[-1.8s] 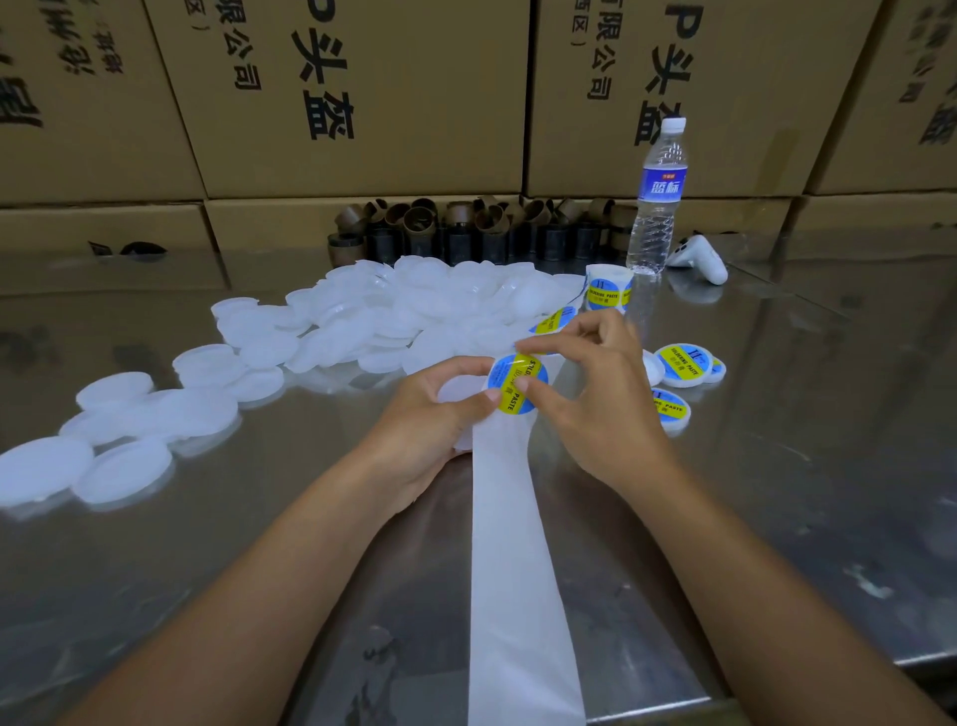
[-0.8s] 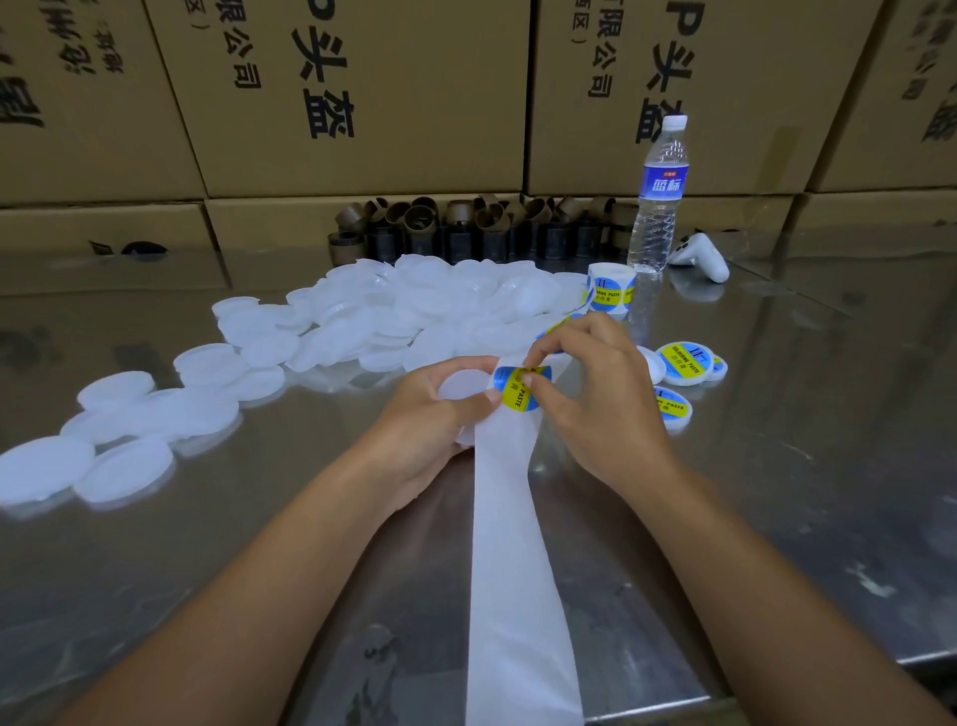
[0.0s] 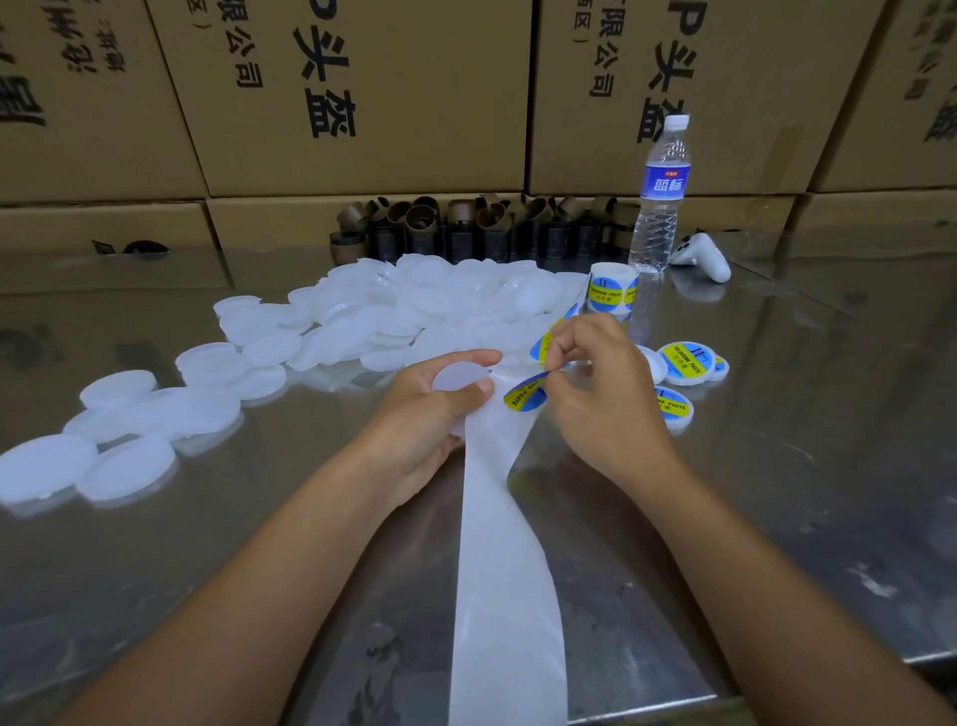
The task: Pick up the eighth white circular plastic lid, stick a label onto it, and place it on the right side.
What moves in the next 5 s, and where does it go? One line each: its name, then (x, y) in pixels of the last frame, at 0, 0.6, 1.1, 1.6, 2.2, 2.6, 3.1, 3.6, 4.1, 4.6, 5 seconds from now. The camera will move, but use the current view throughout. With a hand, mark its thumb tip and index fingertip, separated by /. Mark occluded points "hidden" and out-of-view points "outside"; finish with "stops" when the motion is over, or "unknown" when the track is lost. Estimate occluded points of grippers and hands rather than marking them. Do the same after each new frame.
white round plastic lid: (461, 388) (451, 395) (468, 391) (486, 408) (492, 419) stops
round blue and yellow sticker: (528, 392) (562, 305) (547, 324) (513, 379) (500, 412) (496, 420) stops
label roll with white backing strip: (487, 464) (512, 456) (578, 509) stops
left hand: (491, 384)/(504, 358) (484, 370)/(485, 361) (446, 335)/(483, 349) (454, 330)/(515, 372) (465, 337)/(541, 386) stops
right hand: (556, 374)/(549, 371) (566, 340)/(577, 306) (554, 349)/(559, 300) (520, 372)/(496, 349) (503, 392)/(465, 384) (507, 398)/(460, 406) (514, 403)/(462, 413) (512, 409)/(459, 416) (507, 409)/(459, 414) (507, 409)/(457, 408) (507, 405)/(453, 400)

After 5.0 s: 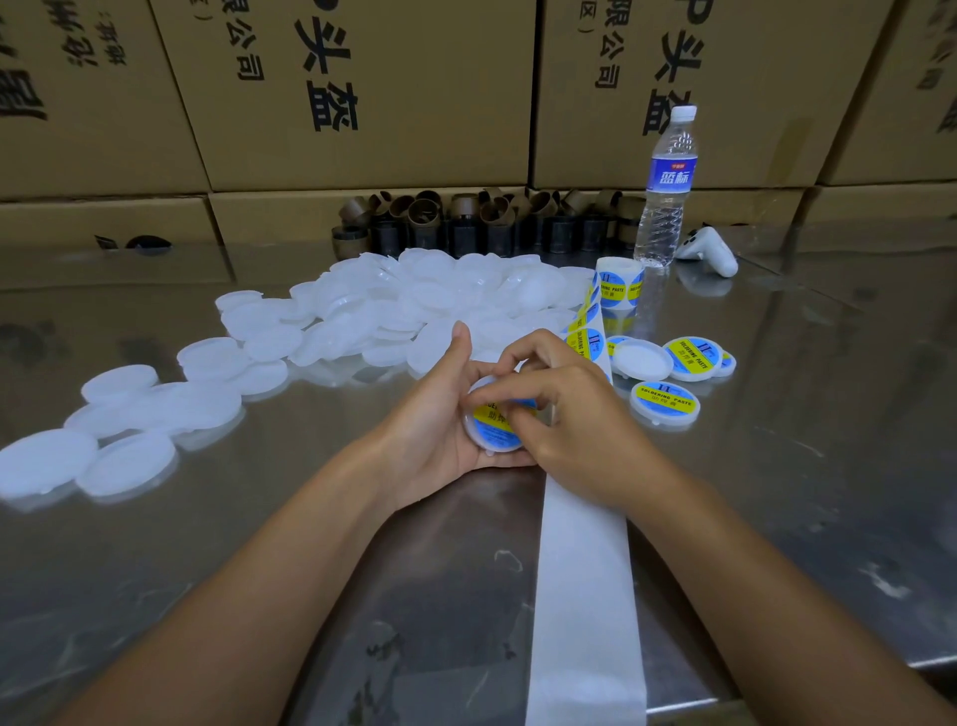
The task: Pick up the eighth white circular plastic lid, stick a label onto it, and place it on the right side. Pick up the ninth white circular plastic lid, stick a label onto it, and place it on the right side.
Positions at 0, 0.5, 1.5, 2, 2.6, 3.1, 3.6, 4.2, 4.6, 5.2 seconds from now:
white round plastic lid: (498, 415) (502, 413) (488, 390) (506, 351) (502, 342) (505, 339) (638, 298) (698, 354) (697, 363) (695, 386)
white round plastic lid: hidden hidden hidden hidden hidden hidden (502, 371) (502, 371) (502, 371) (491, 396)
round blue and yellow sticker: (498, 416) (502, 413) (488, 390) (506, 351) (502, 342) (505, 339) (638, 296) (698, 345) (697, 357) (696, 385)
left hand: (464, 326)/(539, 383) (464, 323)/(534, 380) (495, 340)/(529, 344) (497, 349)/(520, 344) (505, 367)/(507, 344) (500, 363)/(506, 338) (440, 352)/(444, 330) (516, 403)/(511, 358) (508, 411)/(506, 369) (471, 391)/(478, 362)
right hand: (510, 401)/(455, 396) (497, 399)/(483, 325) (504, 356)/(513, 373) (520, 340)/(532, 356) (520, 345)/(527, 336) (509, 361)/(525, 329) (639, 329)/(642, 301) (690, 348)/(705, 344) (633, 340)/(640, 308) (509, 409)/(497, 375)

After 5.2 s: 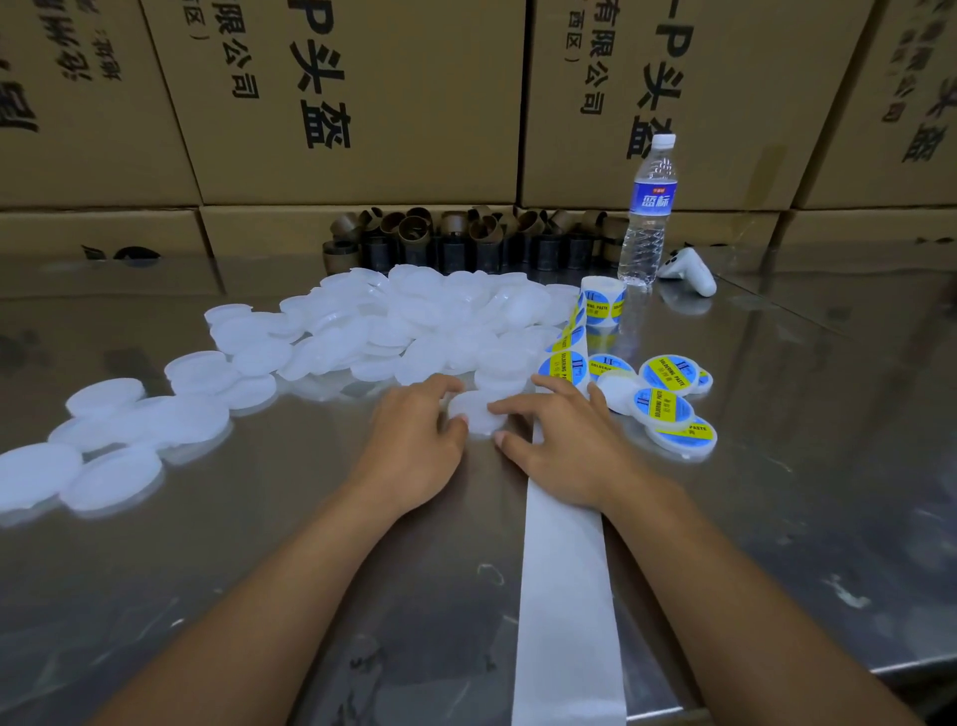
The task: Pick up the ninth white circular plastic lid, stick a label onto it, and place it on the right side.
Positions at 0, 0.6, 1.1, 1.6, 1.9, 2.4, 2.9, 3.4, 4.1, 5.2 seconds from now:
white round plastic lid: (477, 412) (482, 407) (467, 401) (455, 398) (451, 400) (454, 412) stops
round blue and yellow sticker: (564, 403) (564, 403) (564, 403) (564, 403) (541, 391) (500, 380) (505, 381) (506, 384) (507, 387) (529, 375)
round blue and yellow sticker: (562, 367) (562, 367) (562, 367) (562, 367) (553, 357) (518, 340) (526, 336) (525, 336) (526, 336) (509, 335)
label roll with white backing strip: (564, 512) (564, 512) (564, 512) (564, 512) (536, 466) (496, 463) stops
left hand: (458, 406)/(464, 378) (466, 388)/(460, 355) (472, 375)/(491, 368) (455, 371)/(476, 359) (463, 366)/(474, 357) (492, 391)/(505, 383) (493, 400)/(506, 379) (492, 401)/(510, 379) (492, 405)/(511, 380) (491, 417)/(498, 380)
right hand: (494, 424)/(483, 390) (468, 427)/(484, 370) (466, 409)/(478, 378) (596, 380)/(620, 350) (555, 384)/(579, 353) (513, 376)/(532, 359) (503, 382)/(507, 333) (502, 387)/(498, 343) (506, 387)/(497, 352) (553, 364)/(546, 358)

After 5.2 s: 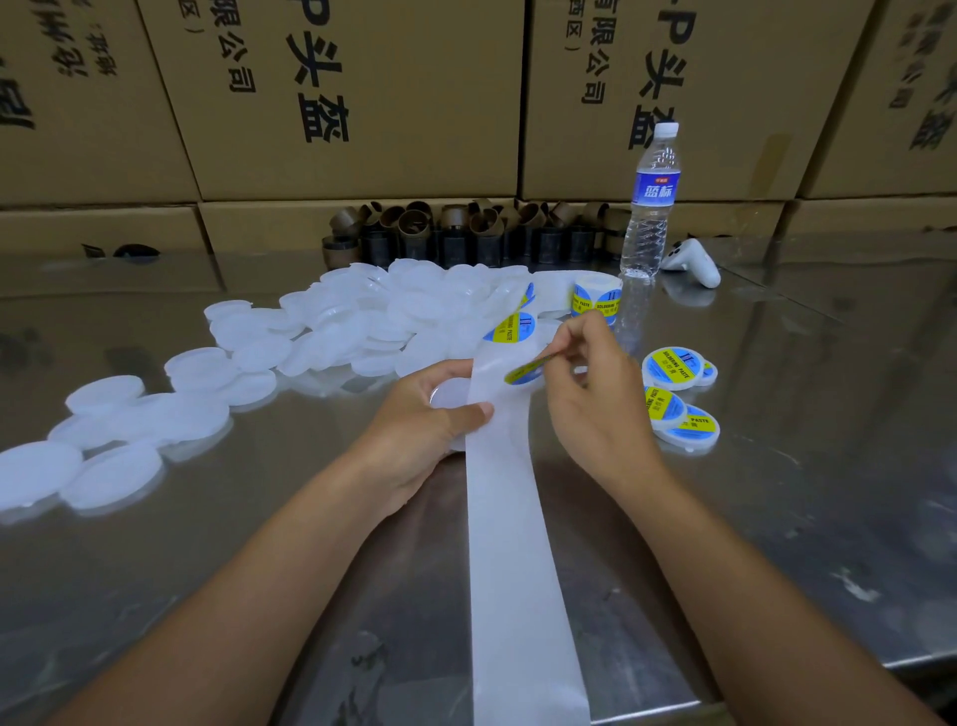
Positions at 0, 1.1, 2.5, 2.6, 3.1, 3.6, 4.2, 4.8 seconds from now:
white round plastic lid: (453, 404) (478, 413) (484, 416) (484, 416) (486, 414) (482, 406) (481, 395) (489, 376)
round blue and yellow sticker: (531, 368) (499, 383) (487, 417) (487, 417) (486, 413) (482, 405) (481, 395) (489, 376)
round blue and yellow sticker: (510, 328) hidden hidden hidden hidden (542, 392) stops
label roll with white backing strip: (498, 464) (557, 464) stops
left hand: (493, 411)/(499, 374) (454, 339)/(509, 376) (451, 338)/(525, 384) (452, 339)/(525, 383) (449, 335)/(527, 374) (442, 332)/(515, 371) (484, 361)/(513, 355) (489, 367)/(506, 363)
right hand: (555, 357)/(548, 351) (508, 379)/(475, 353) (485, 413)/(443, 403) (485, 414)/(444, 403) (487, 417)/(450, 368) (479, 410)/(479, 305) (495, 362)/(504, 329) (503, 353)/(497, 366)

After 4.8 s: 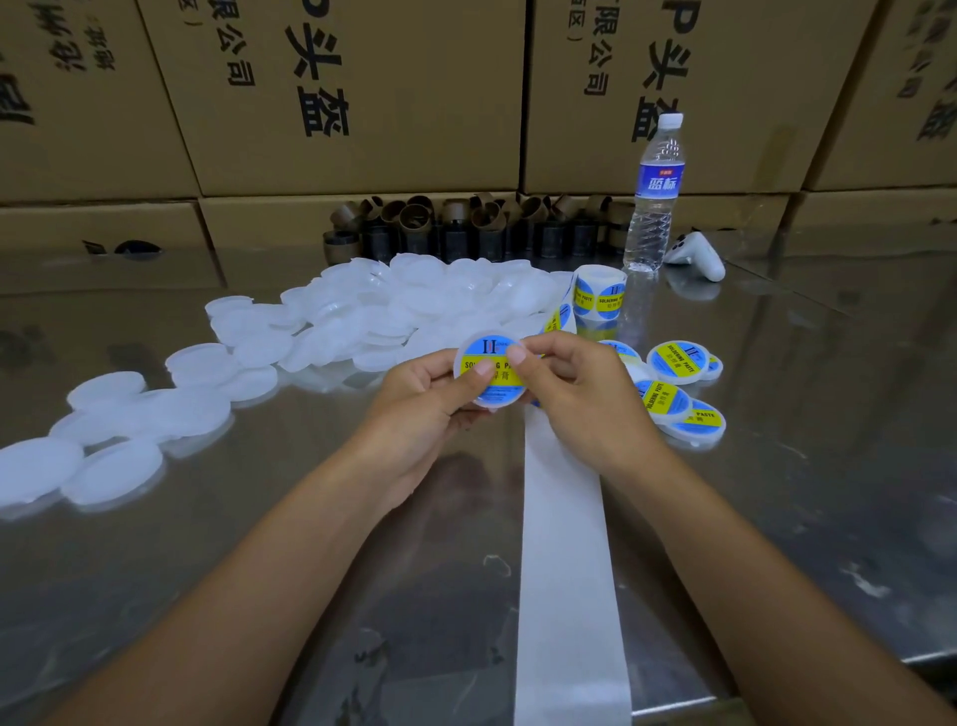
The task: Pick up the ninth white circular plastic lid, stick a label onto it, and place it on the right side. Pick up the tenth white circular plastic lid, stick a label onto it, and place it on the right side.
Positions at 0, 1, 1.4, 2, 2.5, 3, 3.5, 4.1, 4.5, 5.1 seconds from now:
white round plastic lid: (492, 370) (510, 344) (659, 358) (723, 425) stops
white round plastic lid: hidden hidden (502, 366) (502, 366) (502, 366) (500, 361) (503, 350) (494, 367) (482, 382) (468, 389)
round blue and yellow sticker: (492, 370) (510, 342) (659, 355) (725, 421) stops
left hand: (492, 361)/(509, 357) (488, 366)/(484, 345) (461, 358)/(464, 343) (454, 355)/(461, 343) (452, 360)/(462, 346) (450, 361)/(460, 347) (457, 359)/(472, 347) (492, 355)/(490, 367) (489, 359)/(484, 366) (475, 359)/(492, 354)
right hand: (506, 347)/(500, 360) (534, 337)/(533, 327) (677, 344)/(663, 337) (667, 356)/(685, 327) (513, 343)/(505, 315) (513, 355)/(502, 360) (538, 337)/(527, 339) (523, 349)/(508, 353) (505, 371)/(507, 358) (584, 370)/(597, 342)

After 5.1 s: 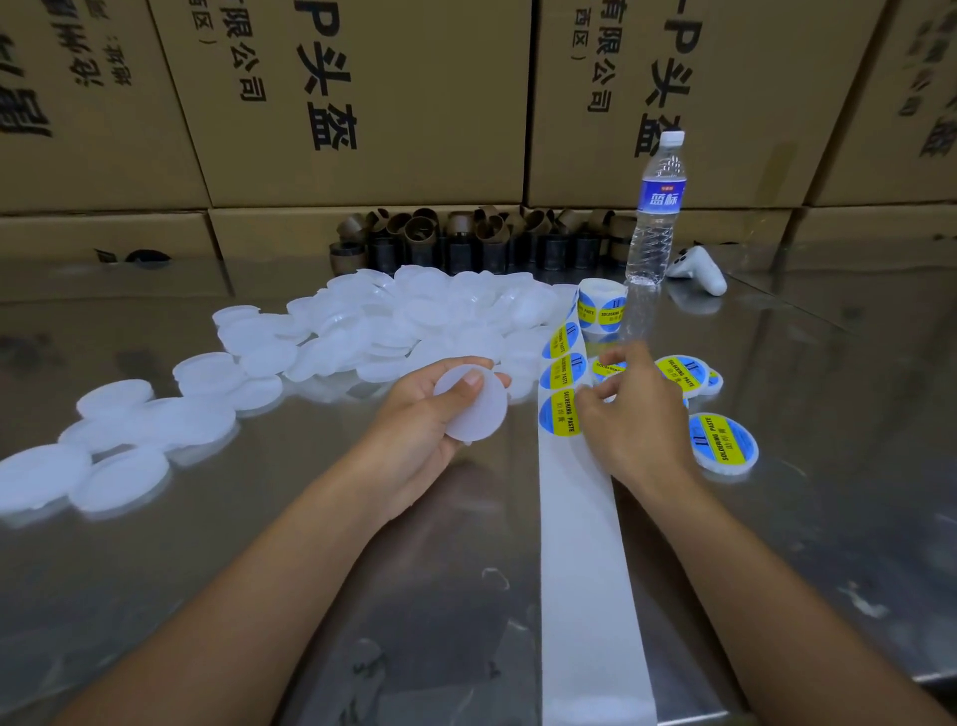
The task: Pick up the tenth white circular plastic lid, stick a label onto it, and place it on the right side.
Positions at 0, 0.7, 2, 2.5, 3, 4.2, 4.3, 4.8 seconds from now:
white round plastic lid: (470, 403) (472, 423) (470, 420) stops
round blue and yellow sticker: (562, 413) (526, 386) (521, 397) (524, 398) (522, 401) (520, 407) stops
label roll with white backing strip: (574, 479) (530, 468) (517, 472) (517, 474) (515, 475) (514, 478) (513, 478) (506, 480)
left hand: (477, 372)/(494, 368) (496, 383)/(511, 388) (498, 412)/(510, 384) stops
right hand: (585, 384)/(598, 357) (532, 377)/(560, 357) (524, 389)/(520, 358) (527, 392)/(521, 360) (523, 393)/(520, 363) (538, 390)/(529, 380) (545, 388)/(528, 381) (548, 394)/(536, 389)

